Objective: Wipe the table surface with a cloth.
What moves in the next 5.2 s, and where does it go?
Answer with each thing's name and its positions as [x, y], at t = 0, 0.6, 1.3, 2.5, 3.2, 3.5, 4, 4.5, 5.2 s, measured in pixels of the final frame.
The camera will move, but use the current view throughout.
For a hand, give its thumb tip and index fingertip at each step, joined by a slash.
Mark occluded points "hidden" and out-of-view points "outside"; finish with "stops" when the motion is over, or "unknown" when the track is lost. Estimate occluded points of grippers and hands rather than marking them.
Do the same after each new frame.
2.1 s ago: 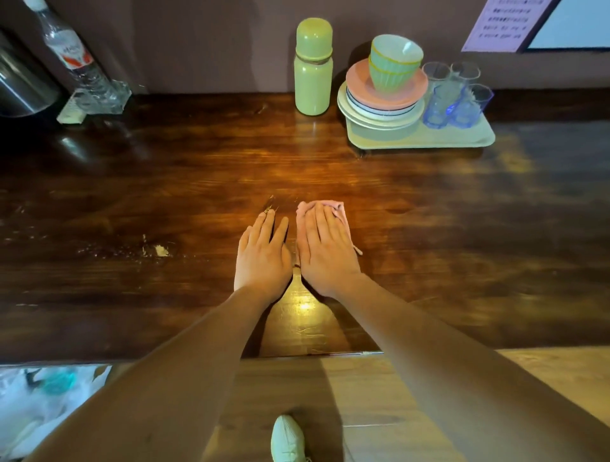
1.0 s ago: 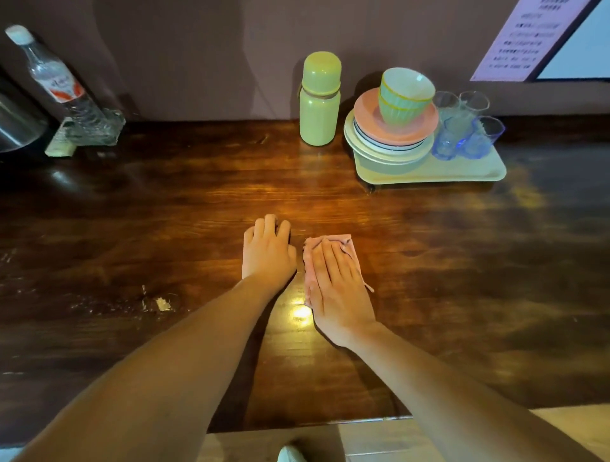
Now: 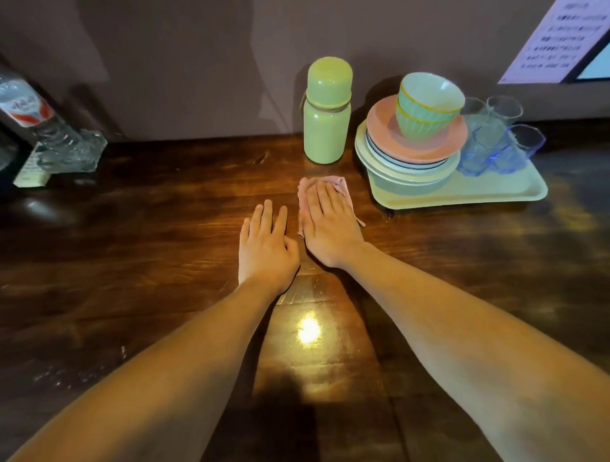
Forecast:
pink cloth: [325, 203] [320, 193] [315, 185] [293, 176] [282, 155] [282, 152] [284, 191] [291, 232] [303, 279]
left hand: [286, 233]/[280, 205] [275, 219]/[272, 200] [267, 201]/[267, 185] [252, 195]/[250, 179] [249, 198]/[249, 183] [250, 201]/[250, 184] [258, 217]/[255, 197] [266, 246]/[260, 212] [261, 260]/[258, 234]
right hand: [309, 214]/[313, 187] [304, 204]/[307, 177] [300, 193]/[302, 170] [276, 189]/[278, 160] [268, 169]/[271, 144] [268, 167]/[271, 142] [269, 204]/[269, 177] [274, 254]/[273, 216] [280, 306]/[284, 258]

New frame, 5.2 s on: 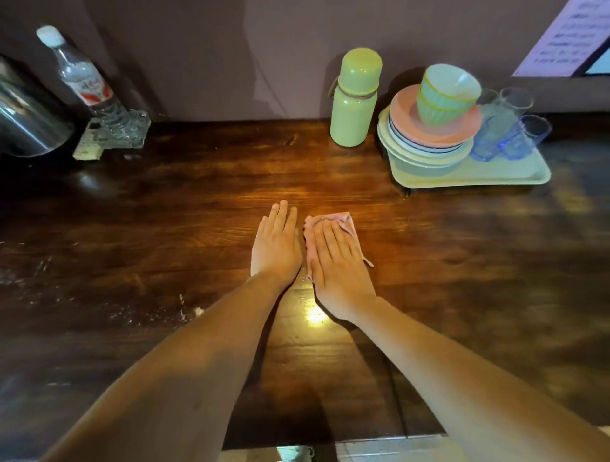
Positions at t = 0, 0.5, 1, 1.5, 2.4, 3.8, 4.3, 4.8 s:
pink cloth: [333, 243] [333, 228] [336, 235] [345, 304] [348, 301] [337, 325] [337, 364] [335, 348]
left hand: [296, 227]/[292, 206] [294, 235]/[292, 217] [299, 256]/[292, 232] [308, 279]/[306, 258] [300, 327]/[299, 297] [295, 345]/[296, 313] [285, 329]/[292, 304] [281, 308]/[288, 284]
right hand: [313, 265]/[316, 225] [318, 244]/[320, 210] [318, 248]/[321, 218] [321, 334]/[327, 291] [333, 325]/[330, 287] [318, 345]/[322, 304] [314, 394]/[319, 345] [312, 383]/[321, 335]

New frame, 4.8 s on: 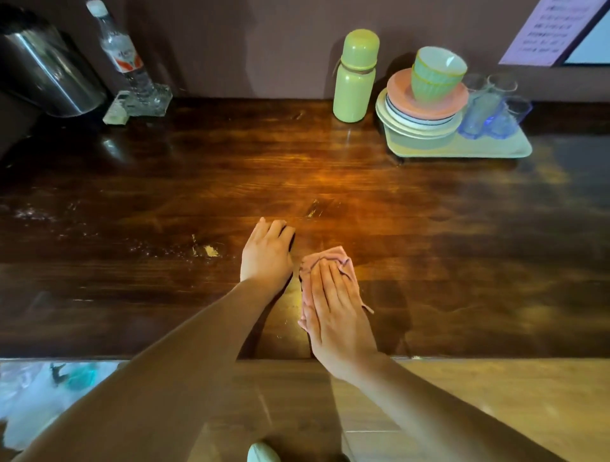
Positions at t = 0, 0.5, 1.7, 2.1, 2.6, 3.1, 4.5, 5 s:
pink cloth: [329, 281] [322, 222] [313, 173] [312, 191] [306, 164] [301, 117] [290, 105] [286, 120]
left hand: [282, 248]/[289, 228] [286, 233]/[286, 209] [281, 225]/[283, 205] [264, 169]/[263, 166] [264, 161]/[267, 152] [263, 143]/[264, 131] [257, 142]/[261, 130] [254, 139]/[257, 134]
right hand: [307, 309]/[317, 270] [302, 241]/[309, 211] [292, 189]/[305, 164] [289, 211]/[300, 179] [285, 183]/[295, 154] [286, 123]/[292, 109] [274, 110]/[281, 97] [270, 126]/[277, 111]

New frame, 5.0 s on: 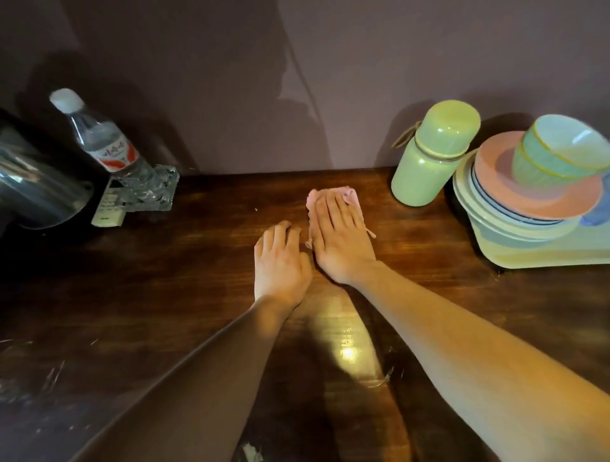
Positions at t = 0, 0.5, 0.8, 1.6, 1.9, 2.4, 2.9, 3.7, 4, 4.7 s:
pink cloth: [335, 215] [347, 290] [340, 246] [360, 303] [379, 421] [381, 413] [378, 417] outside outside outside
left hand: [296, 250]/[295, 232] [307, 267]/[300, 243] [301, 278]/[301, 259] [315, 321]/[302, 286] [318, 357]/[308, 318] outside/[329, 455] outside outside outside outside
right hand: [316, 227]/[320, 200] [323, 318]/[327, 274] [323, 258]/[324, 228] [339, 326]/[340, 285] outside/[354, 400] [349, 453]/[360, 387] [358, 451]/[359, 388] outside/[362, 445] outside outside

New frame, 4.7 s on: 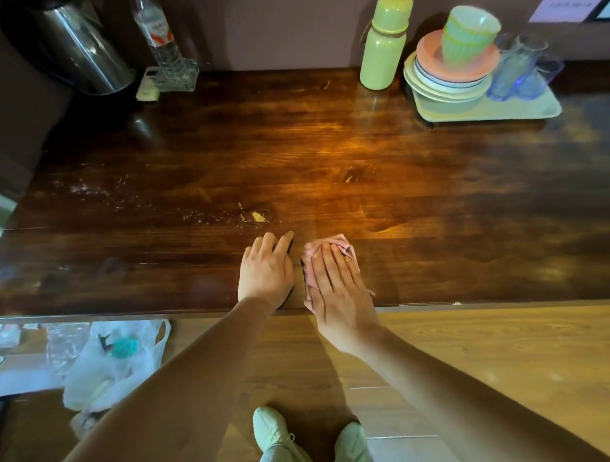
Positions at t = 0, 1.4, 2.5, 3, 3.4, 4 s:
pink cloth: [332, 269] [313, 229] [308, 176] [304, 126] [307, 145] [306, 126]
left hand: [281, 256]/[285, 236] [282, 243]/[283, 238] [273, 159]/[272, 147] [278, 151]/[274, 135] [276, 124]/[271, 107] [274, 122]/[269, 109]
right hand: [311, 293]/[314, 253] [295, 249]/[298, 217] [288, 196]/[297, 165] [289, 138]/[294, 117] [288, 164]/[295, 137] [289, 142]/[294, 117]

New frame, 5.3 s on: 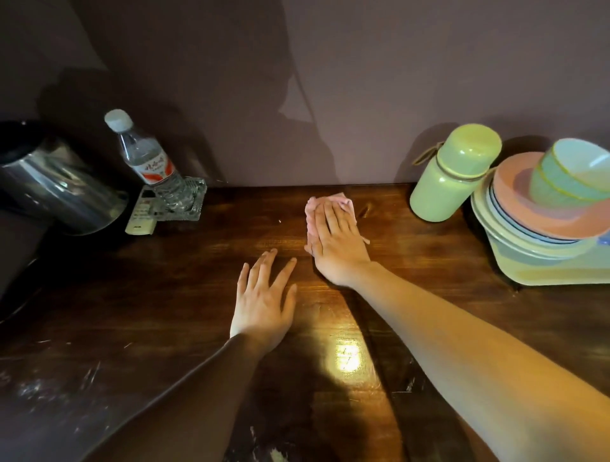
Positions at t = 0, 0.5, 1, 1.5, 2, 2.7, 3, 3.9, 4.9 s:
pink cloth: [331, 220] [321, 204] [320, 253] [324, 323] [327, 326] [333, 400] [332, 457] outside outside
left hand: [290, 284]/[290, 258] [285, 283]/[286, 258] [282, 288]/[282, 264] [281, 293]/[286, 271] [289, 307]/[289, 277] [291, 349]/[288, 312] [285, 398]/[292, 358] outside outside
right hand: [312, 236]/[319, 208] [301, 219]/[309, 193] [304, 271]/[305, 239] [300, 350]/[308, 307] [301, 348]/[311, 304] [301, 429]/[317, 375] outside/[313, 427] outside outside

